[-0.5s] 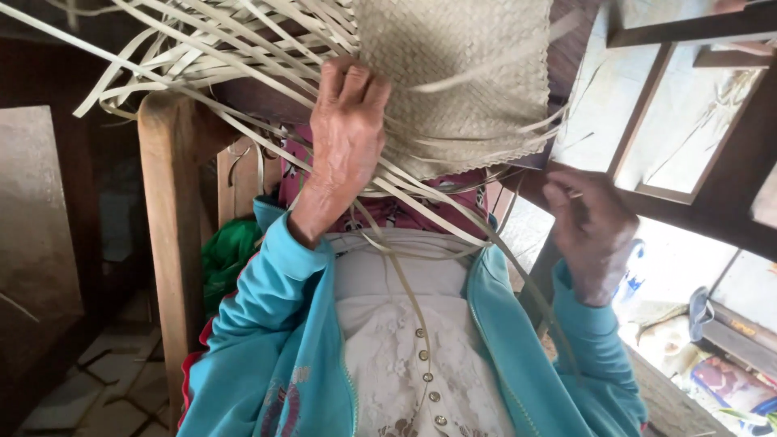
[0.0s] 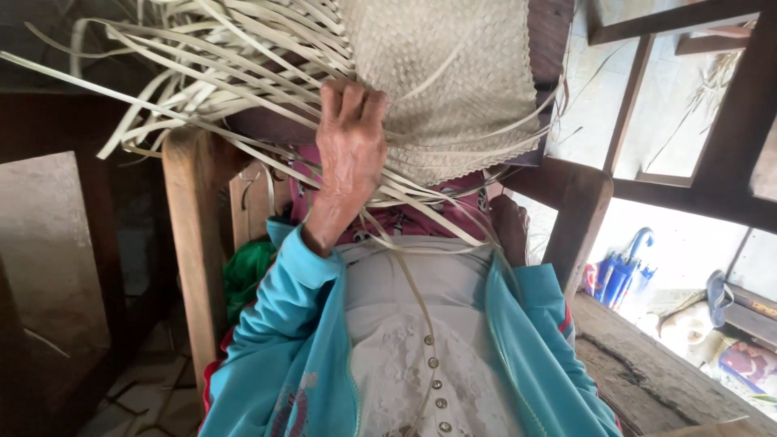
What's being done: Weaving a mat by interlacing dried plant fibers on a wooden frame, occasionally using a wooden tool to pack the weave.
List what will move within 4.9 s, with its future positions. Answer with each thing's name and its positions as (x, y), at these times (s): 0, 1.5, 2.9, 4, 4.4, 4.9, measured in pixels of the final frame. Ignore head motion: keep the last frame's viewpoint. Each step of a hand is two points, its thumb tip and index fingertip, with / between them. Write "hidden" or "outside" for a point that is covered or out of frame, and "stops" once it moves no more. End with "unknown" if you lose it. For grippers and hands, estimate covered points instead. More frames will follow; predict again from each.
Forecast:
woven straw mat with loose fiber ends: (419, 83) (399, 59) (406, 68) (391, 62) (408, 39) (414, 48)
flat wooden stick: hidden (514, 145) outside outside outside outside
left hand: (363, 103)/(376, 107) (355, 103)/(357, 98) (404, 91)/(377, 68) (422, 136)/(427, 160) (509, 187)/(506, 160) (329, 141)/(313, 142)
right hand: (476, 205)/(491, 206) (472, 137)/(484, 151) outside outside outside outside

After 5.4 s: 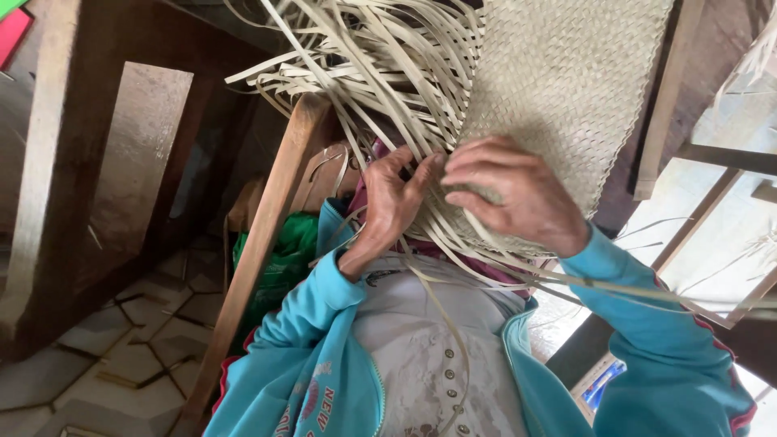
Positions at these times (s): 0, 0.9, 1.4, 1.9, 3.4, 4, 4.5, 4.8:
woven straw mat with loose fiber ends: (534, 109) (530, 125) (526, 120) (531, 95) (532, 92) (536, 90) (540, 88) (536, 81)
flat wooden stick: (671, 87) (684, 55) (677, 55) (389, 188) (377, 158) (373, 191) (374, 178) (362, 165)
left hand: (443, 158)/(432, 179) (409, 165)/(379, 151) (426, 166)/(392, 191) (417, 176)/(422, 180) (422, 171)/(425, 176) (425, 175)/(418, 193) (432, 179)/(416, 207) (428, 175)/(423, 192)
right hand: (459, 190)/(450, 176) (669, 120)/(695, 105) (634, 127)/(642, 119) (416, 176)/(425, 165) (403, 155)/(410, 146) (402, 178)/(429, 175) (398, 218)/(433, 164) (381, 142)/(411, 138)

